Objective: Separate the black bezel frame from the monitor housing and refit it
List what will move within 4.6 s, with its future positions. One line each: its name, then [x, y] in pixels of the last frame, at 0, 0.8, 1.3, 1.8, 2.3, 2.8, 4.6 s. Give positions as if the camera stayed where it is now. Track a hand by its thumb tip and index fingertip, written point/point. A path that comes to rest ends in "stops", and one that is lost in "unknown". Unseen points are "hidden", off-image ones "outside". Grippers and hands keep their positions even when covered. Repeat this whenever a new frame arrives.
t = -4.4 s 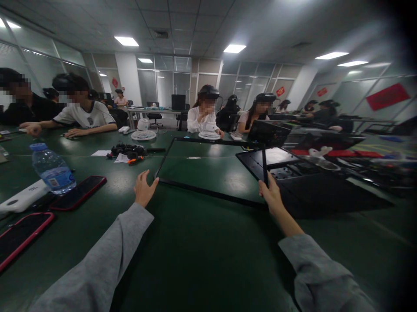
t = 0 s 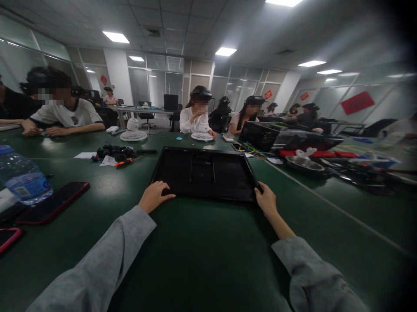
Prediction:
black rectangular bezel frame: [205, 174] [196, 178] [194, 178] [194, 178] [192, 179] [192, 181] hidden
black monitor housing panel: [205, 175] [196, 178] [194, 179] [194, 179] [192, 179] [191, 181] [282, 178]
left hand: [175, 196]/[168, 192] [142, 186]/[138, 183] [141, 186]/[140, 181] [141, 187]/[139, 182] [141, 186]/[138, 182] [139, 184]/[133, 179] [138, 185]/[133, 180]
right hand: [255, 188]/[257, 182] [248, 188]/[248, 181] [246, 189]/[246, 182] [246, 190]/[246, 183] [245, 186]/[245, 178] [240, 191]/[240, 182] unknown

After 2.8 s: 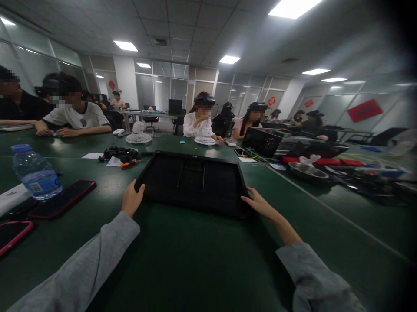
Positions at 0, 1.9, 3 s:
black monitor housing panel: [194, 183] [283, 183] [283, 183]

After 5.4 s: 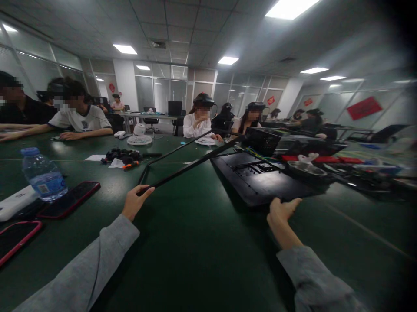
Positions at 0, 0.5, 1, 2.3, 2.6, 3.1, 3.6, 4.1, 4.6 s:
black rectangular bezel frame: [186, 160] [190, 161] [198, 168] [197, 180] stops
black monitor housing panel: [259, 176] [203, 181] [199, 180] stops
left hand: [153, 188]/[150, 187] [153, 189]/[149, 187] [159, 193]/[154, 190] [164, 201]/[160, 196] [167, 202]/[165, 201] [150, 190]/[147, 186] stops
right hand: [274, 199]/[300, 199] [242, 189]/[247, 182] [258, 182]/[253, 180] [249, 195]/[249, 187] [251, 192]/[251, 185] stops

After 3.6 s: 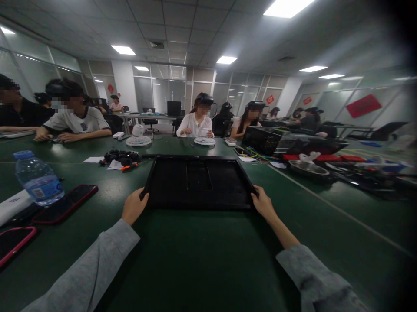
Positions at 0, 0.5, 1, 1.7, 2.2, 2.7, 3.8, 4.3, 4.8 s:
black rectangular bezel frame: [200, 182] [200, 183] [199, 182] [198, 183] [200, 183] [198, 182] [209, 183] [273, 182] [252, 175]
black monitor housing panel: [200, 182] [200, 183] [199, 182] [198, 183] [200, 183] [198, 182] [210, 183] [272, 183] [288, 185]
right hand: [252, 193]/[252, 186] [252, 193]/[252, 186] [252, 192]/[253, 185] [252, 193]/[252, 185] [254, 161]/[255, 152] [249, 190]/[248, 182] [258, 191]/[259, 182] [294, 200]/[310, 190] unknown

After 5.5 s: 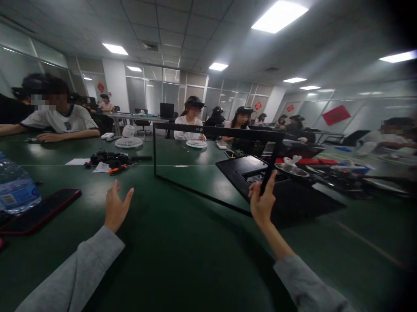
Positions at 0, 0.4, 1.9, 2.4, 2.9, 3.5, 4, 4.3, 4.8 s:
black rectangular bezel frame: [212, 167] [187, 196] [188, 191] [191, 176] [181, 171] [194, 179] [194, 182] [193, 184] [190, 186]
black monitor housing panel: [272, 186] [272, 186] [272, 186] [272, 188] [250, 186] [197, 184] [195, 183] [194, 184] [190, 186]
left hand: [132, 190]/[117, 180] [135, 195]/[130, 185] [147, 212]/[143, 209] [145, 204]/[141, 203] [143, 200]/[140, 200] [148, 206]/[142, 203] [159, 208]/[154, 202] [158, 207]/[155, 200] [158, 213]/[152, 207]
right hand: [256, 185]/[274, 172] [234, 192]/[234, 185] [253, 192]/[251, 184] [294, 209]/[327, 213] [262, 208]/[295, 209] [256, 178]/[262, 172] [243, 195]/[244, 186] [245, 198]/[243, 187] [242, 194]/[240, 184]

